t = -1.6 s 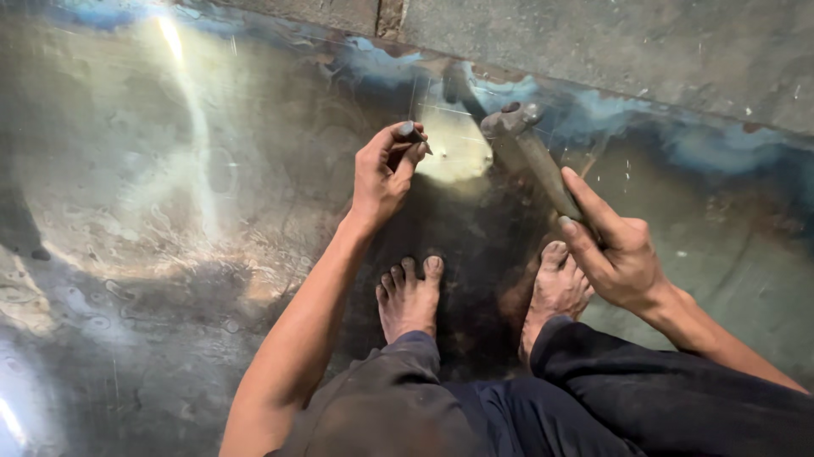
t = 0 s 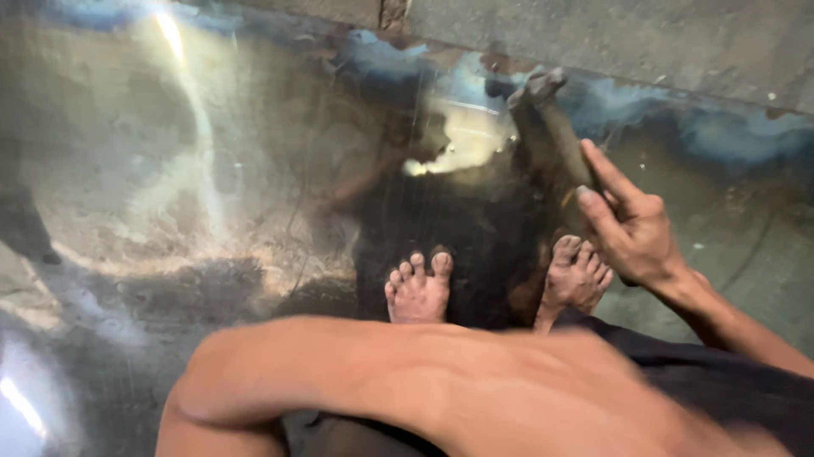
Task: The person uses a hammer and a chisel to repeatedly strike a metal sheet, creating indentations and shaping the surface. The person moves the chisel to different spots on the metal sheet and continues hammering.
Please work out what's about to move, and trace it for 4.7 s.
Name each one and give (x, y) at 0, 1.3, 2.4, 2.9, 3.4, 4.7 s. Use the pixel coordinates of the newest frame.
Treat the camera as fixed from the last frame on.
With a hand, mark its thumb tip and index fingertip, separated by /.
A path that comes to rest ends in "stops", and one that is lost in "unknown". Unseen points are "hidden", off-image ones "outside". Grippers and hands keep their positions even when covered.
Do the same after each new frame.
ball-peen hammer: (566, 146) (531, 162) (509, 163) (492, 142) (530, 107) outside
small steel chisel: hidden (407, 115) (386, 121) (362, 101) (334, 13) (30, 59)
left hand: (645, 432)/(673, 422) (415, 129)/(412, 108) (396, 127)/(391, 113) (376, 101)/(367, 83) (339, 12)/outside (20, 39)/(10, 35)
right hand: (583, 200)/(588, 146) (558, 220)/(559, 160) (546, 220)/(538, 163) (525, 192)/(514, 132) (551, 166)/(552, 99) outside

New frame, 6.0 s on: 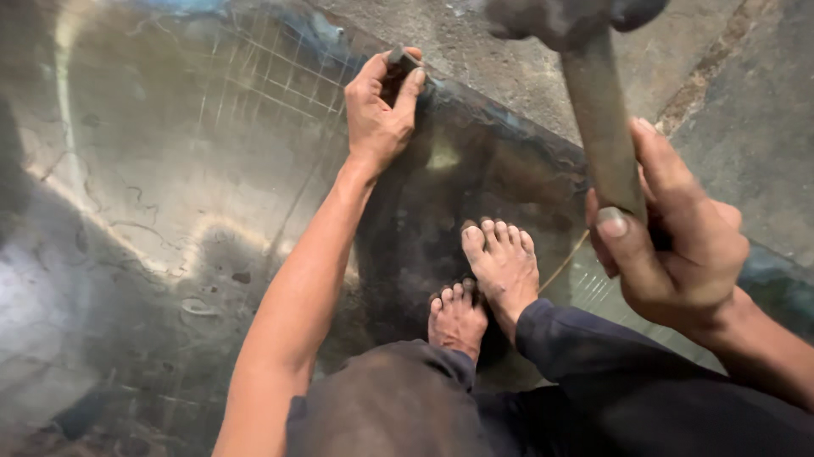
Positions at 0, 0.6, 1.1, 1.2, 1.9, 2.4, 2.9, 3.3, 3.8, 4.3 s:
ball-peen hammer: (607, 140) (483, 135) (520, 109) (513, 104) (457, 157) (460, 132) (455, 188) (434, 114) (420, 182) (403, 113)
small steel chisel: (404, 65) (332, 105) (293, 118) (305, 123) (331, 147) (297, 138) (298, 139) (290, 134) (284, 139) (276, 129)
left hand: (418, 73)/(415, 57) (333, 106)/(321, 93) (300, 116)/(293, 105) (314, 125)/(306, 113) (339, 154)/(329, 138) (304, 135)/(296, 128) (311, 143)/(303, 132) (299, 132)/(291, 125) (298, 141)/(290, 129) (286, 127)/(278, 120)
right hand: (612, 213)/(640, 136) (519, 207)/(519, 142) (536, 152)/(528, 83) (538, 154)/(528, 84) (509, 206)/(479, 153) (508, 186)/(484, 122) (494, 221)/(450, 167) (483, 162)/(448, 96) (455, 213)/(412, 161) (465, 161)/(426, 99)

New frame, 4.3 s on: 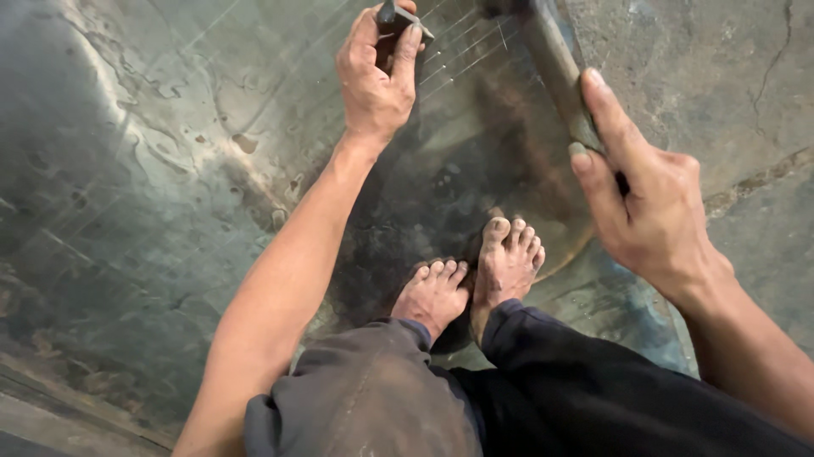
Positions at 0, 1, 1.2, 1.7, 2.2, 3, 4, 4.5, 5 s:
ball-peen hammer: (566, 83) (557, 81) (569, 79) (581, 42) (613, 67) (610, 46) (482, 23) (550, 19) outside
small steel chisel: (403, 22) (401, 2) (408, 7) outside hidden hidden outside outside outside
left hand: (415, 26)/(410, 14) (406, 4)/(397, 5) (407, 5)/(397, 6) outside outside outside outside outside outside
right hand: (586, 157)/(602, 83) (577, 146)/(593, 67) (590, 165)/(617, 85) (582, 100)/(603, 13) (612, 126)/(641, 48) (608, 98)/(639, 15) (539, 94)/(542, 6) (576, 97)/(594, 6) (565, 40)/outside

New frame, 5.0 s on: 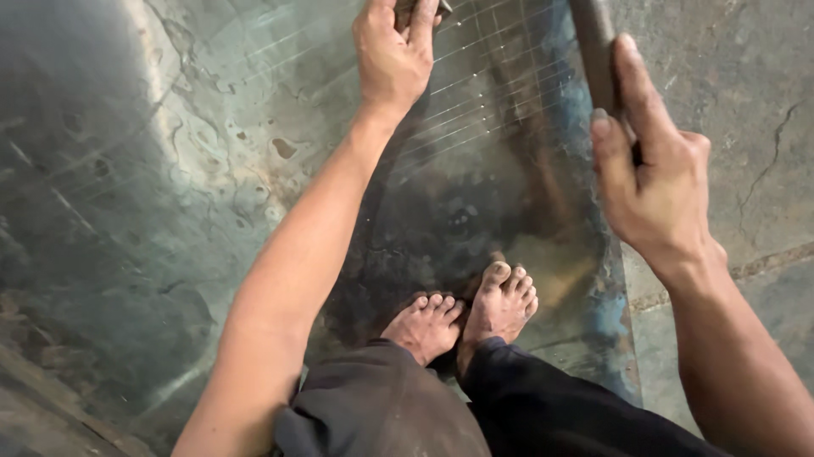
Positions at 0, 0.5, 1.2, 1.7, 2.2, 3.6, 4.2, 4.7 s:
ball-peen hammer: (599, 63) (570, 77) (567, 63) (575, 40) (599, 59) (567, 17) (717, 122) (705, 117)
small steel chisel: (435, 5) outside outside hidden hidden outside outside outside
right hand: (599, 123)/(631, 48) (581, 145)/(610, 67) (583, 133)/(612, 56) (581, 98)/(607, 23) (602, 129)/(649, 46) (577, 103)/(611, 11) (700, 156)/(738, 107) (701, 164)/(727, 116)

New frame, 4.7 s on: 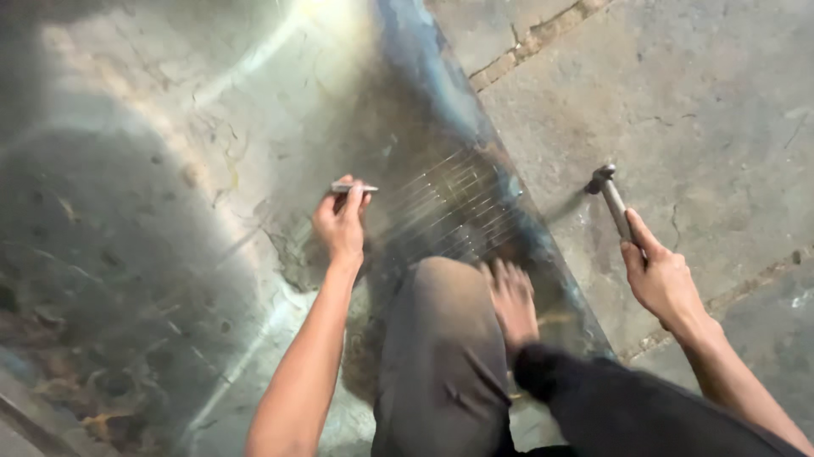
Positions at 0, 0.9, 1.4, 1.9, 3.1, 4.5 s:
ball-peen hammer: (619, 216) (581, 189) (529, 139) (564, 81) outside outside
small steel chisel: (352, 188) (456, 105) (468, 104) hidden outside hidden
left hand: (360, 177)/(357, 171) (463, 106)/(457, 106) (466, 105)/(464, 86) unknown
right hand: (627, 248)/(634, 213) (594, 239)/(603, 192) (555, 190)/(555, 142) (577, 121)/(580, 75) outside outside

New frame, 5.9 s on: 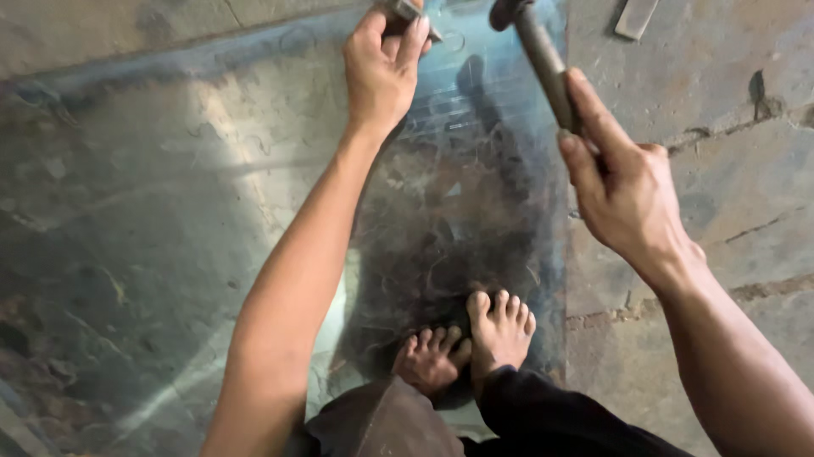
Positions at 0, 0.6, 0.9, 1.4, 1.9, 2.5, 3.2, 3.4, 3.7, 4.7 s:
ball-peen hammer: (551, 79) (554, 101) (520, 80) (562, 130) (557, 117) (532, 169) (583, 170) (567, 166) (521, 138) (539, 161)
small steel chisel: (412, 16) (430, 18) (420, 31) (424, 50) (429, 69) (438, 88) (450, 81) (449, 79) (464, 86) (466, 110)
left hand: (422, 12)/(417, 13) (438, 22)/(426, 23) (430, 24)/(426, 22) (434, 48)/(426, 47) (437, 69)/(432, 56) (453, 85)/(441, 67) (457, 80)/(450, 83) (458, 79)/(452, 80) (473, 90)/(465, 77) (489, 103)/(475, 106)
right hand: (567, 134)/(578, 70) (572, 169)/(591, 99) (549, 146)/(556, 77) (584, 200)/(601, 136) (575, 179)/(592, 115) (542, 213)/(554, 151) (590, 227)/(615, 164) (584, 239)/(607, 178) (553, 202)/(564, 139) (563, 216)/(570, 154)

